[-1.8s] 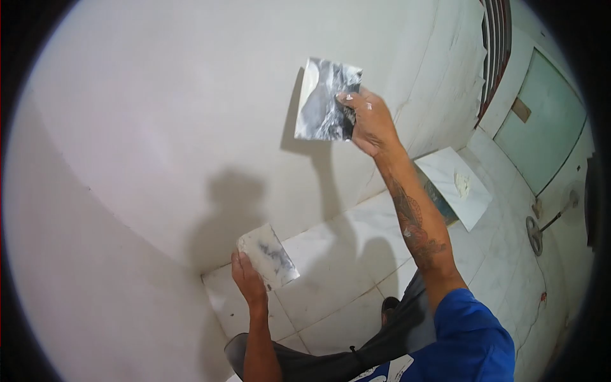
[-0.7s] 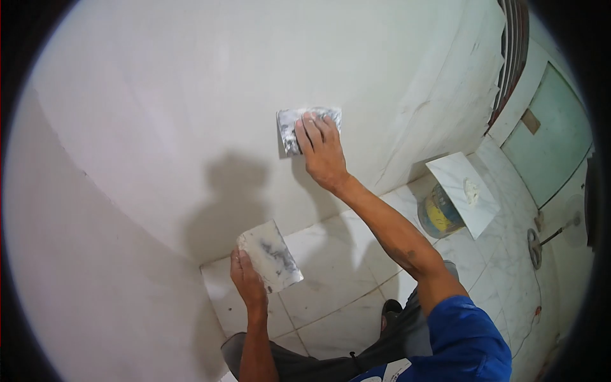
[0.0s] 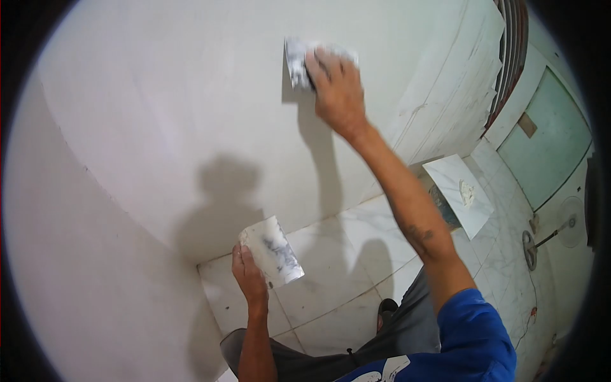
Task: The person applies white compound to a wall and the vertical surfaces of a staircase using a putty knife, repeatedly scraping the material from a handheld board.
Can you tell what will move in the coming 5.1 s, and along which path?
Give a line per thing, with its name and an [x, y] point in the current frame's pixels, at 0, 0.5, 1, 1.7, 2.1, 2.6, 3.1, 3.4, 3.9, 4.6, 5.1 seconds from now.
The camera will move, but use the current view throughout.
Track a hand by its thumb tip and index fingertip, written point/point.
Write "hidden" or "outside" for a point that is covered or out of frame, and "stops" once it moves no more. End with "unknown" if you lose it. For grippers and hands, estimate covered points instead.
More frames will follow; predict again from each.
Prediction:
metal putty knife with black grip: [318, 65] [351, 93] [340, 59] outside [313, 118] [345, 155] [302, 261] [331, 242] [327, 261] [308, 261] [339, 175]
compound-coated metal scraper board: [272, 251] [272, 251] [273, 250] [272, 251] [272, 251] [273, 253] [272, 248] [286, 255] [272, 244] [283, 246] [278, 250]
left hand: [242, 248]/[252, 240] [242, 249]/[251, 241] [243, 248]/[251, 240] [242, 249]/[253, 243] [242, 249]/[253, 244] [250, 251]/[255, 245] [262, 249]/[270, 242] [266, 248]/[272, 240] [256, 249]/[247, 236] [280, 254]/[265, 239] [270, 252]/[260, 235]
right hand: [322, 81]/[312, 57] [340, 120]/[347, 94] [331, 78]/[335, 51] [357, 12]/outside [318, 133]/[305, 112] [351, 162]/[345, 151] [316, 271]/[286, 272] [355, 255]/[322, 251] [332, 264]/[332, 255] [311, 259]/[310, 253] [345, 176]/[346, 182]

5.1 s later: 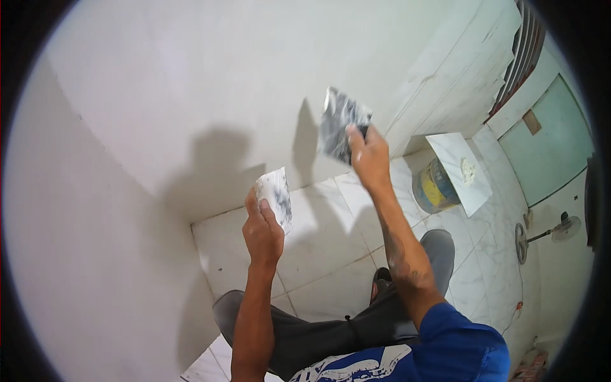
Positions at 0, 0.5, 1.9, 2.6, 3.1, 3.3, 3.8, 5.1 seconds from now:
metal putty knife with black grip: [344, 125] [345, 45] [371, 36] [386, 73] [367, 85] [385, 81] [362, 10] outside
right hand: [350, 126]/[350, 133] [341, 66]/[351, 41] [368, 56]/[372, 30] [376, 86]/[388, 73] [365, 99]/[370, 82] [373, 85]/[379, 80] [372, 35]/[370, 6] outside

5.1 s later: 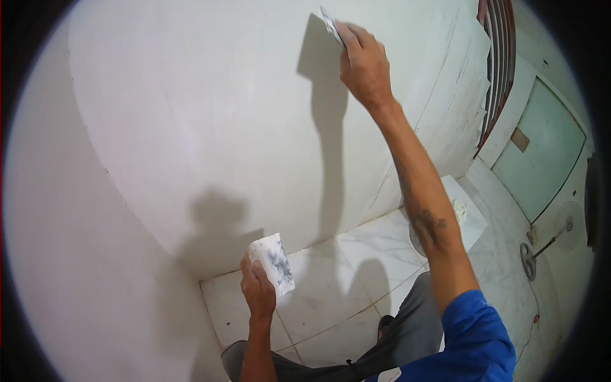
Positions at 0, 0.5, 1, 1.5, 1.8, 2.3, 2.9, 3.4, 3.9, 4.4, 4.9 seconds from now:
metal putty knife with black grip: [332, 27] [295, 102] [282, 56] [313, 18] [297, 134] [348, 215] [393, 219] [422, 225] [462, 222] [468, 240] [460, 226]
compound-coated metal scraper board: [271, 264] [270, 265] [270, 265] [270, 266] [271, 267] [274, 270] [277, 271] [349, 274] hidden hidden hidden
white marble tile with compound: [462, 212] [462, 212] [462, 212] [462, 212] [462, 212] [462, 212] [462, 212] [462, 212] [440, 213] stops
left hand: [256, 262]/[249, 251] [255, 262]/[250, 249] [256, 261]/[252, 252] [253, 261]/[249, 251] [250, 262]/[252, 254] [255, 265]/[256, 260] [266, 260]/[261, 253] [350, 270]/[336, 260] [360, 293]/[356, 278] [408, 263]/[401, 251] [424, 245]/[414, 229]
right hand: [346, 50]/[340, 23] [301, 116]/[285, 95] [294, 80]/[289, 50] [332, 43]/[322, 16] [301, 150]/[289, 130] [354, 216]/[346, 212] [402, 229]/[392, 229] [431, 239]/[422, 227] [469, 233]/[463, 223] [476, 250]/[471, 252] [465, 237]/[459, 228]

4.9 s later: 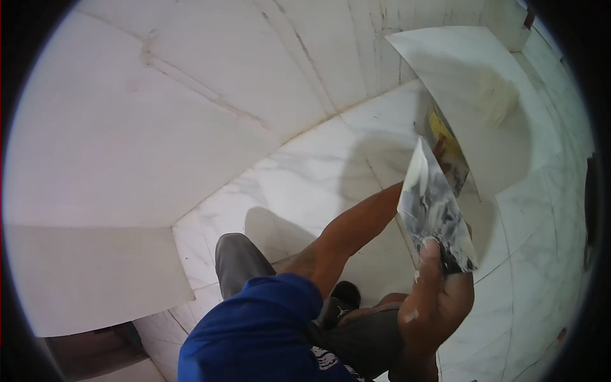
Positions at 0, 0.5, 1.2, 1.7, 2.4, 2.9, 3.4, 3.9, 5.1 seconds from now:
metal putty knife with black grip: [432, 210] [417, 141] [419, 98] hidden [567, 207] [516, 208] [474, 190] [463, 183] [398, 243]
compound-coated metal scraper board: hidden hidden [297, 183] [297, 186] [300, 199] [293, 244] [356, 186] [364, 190] [373, 239]
white marble tile with compound: [482, 105] [480, 126] stops
grey bucket with yellow label: [447, 148] [445, 184] stops
left hand: [449, 163]/[437, 132] [426, 160]/[421, 127] [290, 173]/[281, 133] [287, 174]/[275, 118] [265, 187]/[302, 159] [248, 210]/[306, 197] [337, 152]/[354, 153] [347, 161]/[366, 160] [356, 213]/[377, 209]
right hand: [430, 249]/[429, 213] [422, 167]/[420, 154] [431, 125]/[438, 113] unknown

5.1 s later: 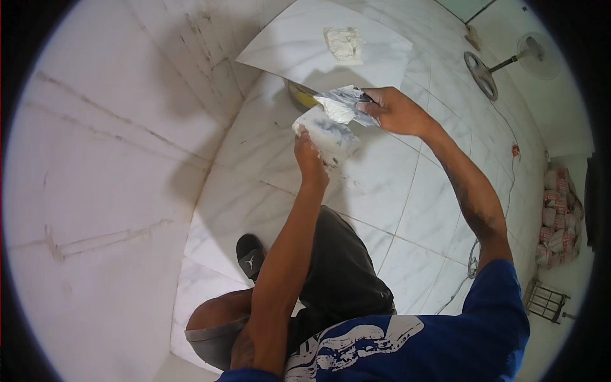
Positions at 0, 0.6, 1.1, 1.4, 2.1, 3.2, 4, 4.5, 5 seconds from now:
metal putty knife with black grip: [347, 105] [348, 123] [359, 67] [355, 75] [359, 89] [362, 64] [352, 74] [363, 66] [330, 105]
compound-coated metal scraper board: [327, 137] [313, 115] [300, 105] [299, 108] [295, 111] [294, 99] [296, 105] stops
left hand: [304, 128]/[313, 120] [286, 96]/[302, 93] [265, 88]/[285, 85] [265, 90]/[284, 87] [264, 97]/[278, 91] [263, 85]/[282, 82] [267, 92]/[281, 88] [265, 93]/[285, 86] [274, 89]/[295, 81]
right hand: [363, 108]/[357, 104] [374, 133]/[341, 116] [386, 87]/[364, 62] [371, 87]/[350, 72] [379, 93]/[360, 88] [389, 86]/[365, 60] [380, 82]/[361, 75] [384, 84]/[371, 72] [369, 126]/[326, 98]

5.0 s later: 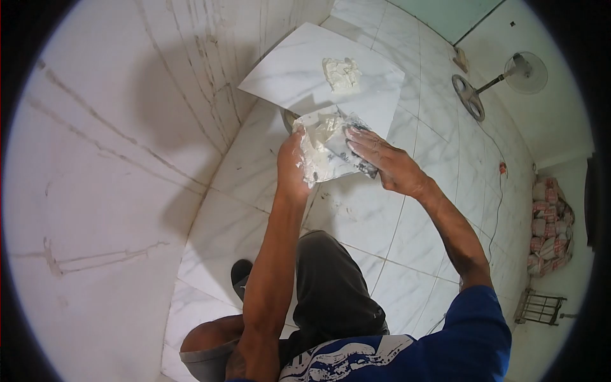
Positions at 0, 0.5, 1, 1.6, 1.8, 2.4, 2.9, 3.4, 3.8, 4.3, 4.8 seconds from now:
metal putty knife with black grip: [352, 146] [343, 91] [383, 110] [411, 117] [536, 68] hidden hidden hidden hidden hidden hidden
compound-coated metal scraper board: [323, 143] [319, 141] [315, 140] [330, 96] [389, 55] hidden hidden hidden hidden hidden hidden
left hand: [302, 128]/[319, 121] [292, 124]/[307, 119] [290, 126]/[301, 119] [293, 89]/[315, 95] [313, 1]/[361, 34] unknown
right hand: [383, 164]/[352, 141] [367, 110]/[353, 92] [398, 115]/[391, 110] [434, 146]/[420, 98] unknown

